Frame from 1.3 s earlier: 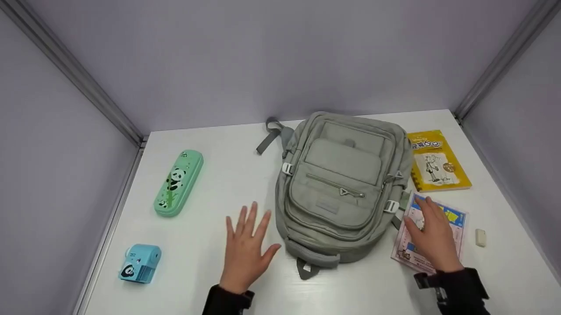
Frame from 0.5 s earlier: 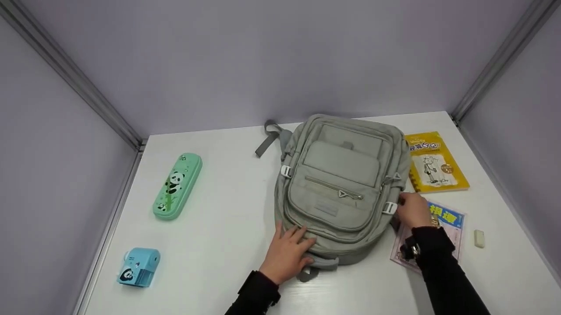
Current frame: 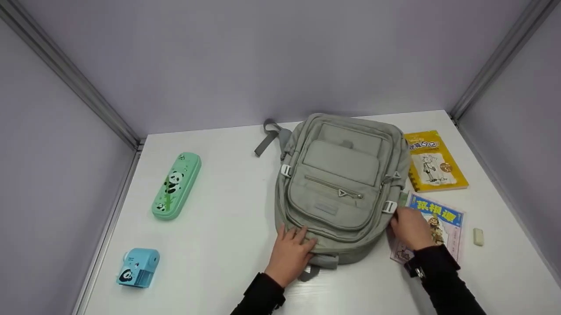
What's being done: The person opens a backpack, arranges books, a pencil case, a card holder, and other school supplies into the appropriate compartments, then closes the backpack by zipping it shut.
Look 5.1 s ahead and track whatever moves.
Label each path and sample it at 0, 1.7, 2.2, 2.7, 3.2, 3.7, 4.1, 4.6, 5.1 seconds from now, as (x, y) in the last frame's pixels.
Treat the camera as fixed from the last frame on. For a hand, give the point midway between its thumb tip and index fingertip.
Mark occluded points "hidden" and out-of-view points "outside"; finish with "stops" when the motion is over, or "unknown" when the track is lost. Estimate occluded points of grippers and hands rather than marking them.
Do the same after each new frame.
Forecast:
gray-green backpack: (340, 187) (341, 187) (341, 187) (340, 187) (341, 188) (337, 198) (336, 198) (336, 201) (333, 212)
left hand: (315, 244) (312, 241) (313, 246) (321, 252) (312, 258) (270, 244) (274, 249) (273, 245) (258, 208)
right hand: (394, 218) (313, 259) (332, 254) (335, 252) (334, 257) (343, 266) (316, 267) (306, 264) (313, 284)

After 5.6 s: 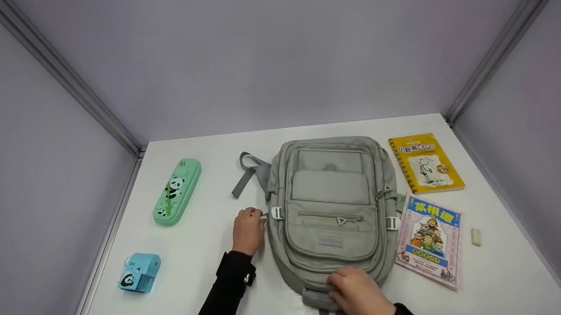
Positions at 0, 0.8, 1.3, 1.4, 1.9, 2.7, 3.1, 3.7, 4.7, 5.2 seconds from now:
pink illustrated book: (429, 240) (429, 240) (429, 240) (429, 240) (429, 240) (427, 238) (426, 238) (433, 232) (381, 257) (335, 225)
left hand: (264, 215) (312, 272) (309, 273) (307, 269) (301, 223) (301, 190) (301, 194) (301, 191) (294, 168) (293, 173)
right hand: (328, 289) (343, 286) (343, 270) (343, 266) (390, 229) (444, 259) (440, 255) (460, 239) (405, 250) (357, 212)

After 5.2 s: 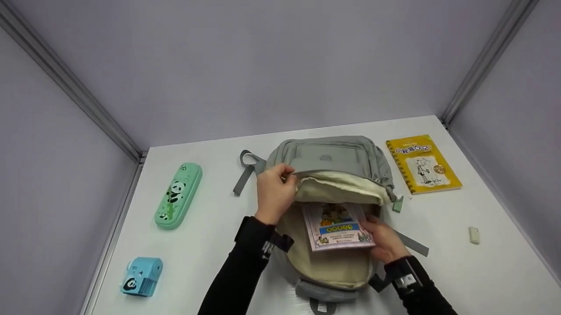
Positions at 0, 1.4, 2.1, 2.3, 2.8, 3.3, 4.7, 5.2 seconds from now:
pink illustrated book: (337, 224) (336, 211) stops
yellow cartoon book: (423, 164) (423, 164) (423, 164) (423, 164) (425, 162) (427, 173) (426, 179) (434, 168)
left hand: (294, 173) (295, 180) (291, 185) stops
right hand: (358, 212) (363, 197) (425, 196) (436, 187) (421, 186) (419, 203) (447, 194) (459, 179)

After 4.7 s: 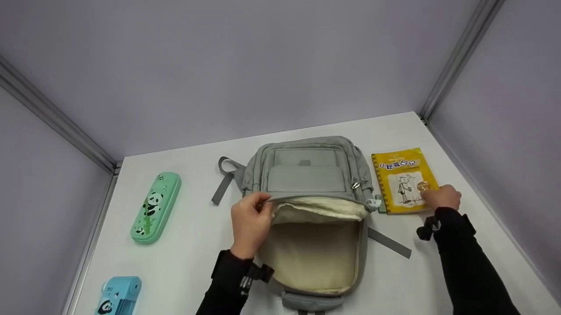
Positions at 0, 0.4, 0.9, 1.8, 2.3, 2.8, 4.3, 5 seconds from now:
yellow cartoon book: (406, 180) (412, 172) (382, 198) (326, 245) (313, 223) (311, 222) hidden hidden
left hand: (270, 199) (271, 196) (270, 184) (271, 186) (271, 192) (270, 195) (285, 280) (243, 218)
right hand: (428, 192) (438, 180) unknown

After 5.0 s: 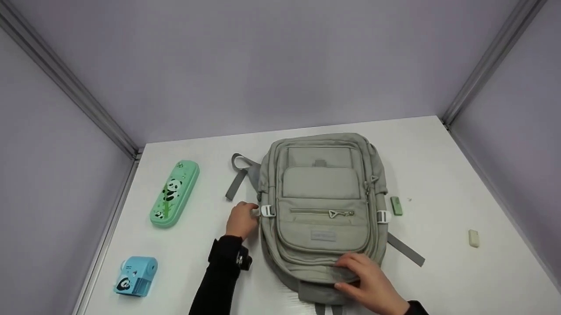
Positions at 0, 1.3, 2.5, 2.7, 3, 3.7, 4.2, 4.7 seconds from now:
left hand: (258, 210) (254, 234) (291, 283) (292, 284) (282, 267) (284, 250) (300, 259) (290, 260)
right hand: (333, 272) (341, 275) (342, 272) (346, 270) (326, 274) (310, 278) (328, 276) (344, 274)

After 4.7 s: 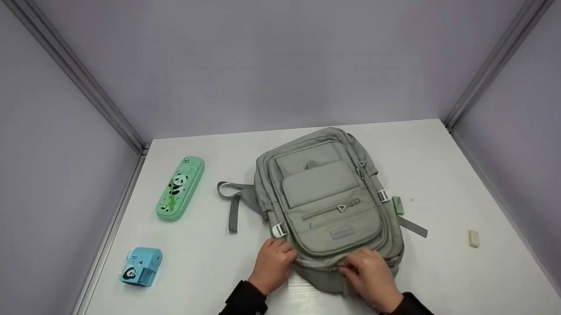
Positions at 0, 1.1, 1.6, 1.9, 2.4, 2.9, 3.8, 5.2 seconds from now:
gray-green backpack: (329, 208) (314, 207) (314, 208) (308, 210) (303, 213) (304, 212) (303, 212) (311, 212)
left hand: (291, 253) (320, 265) (325, 272) (308, 275) (283, 276) (282, 277) (290, 269) (316, 268)
right hand: (344, 267) (362, 263) (365, 262) (373, 251) (373, 222) (373, 206) (372, 198) (366, 213)

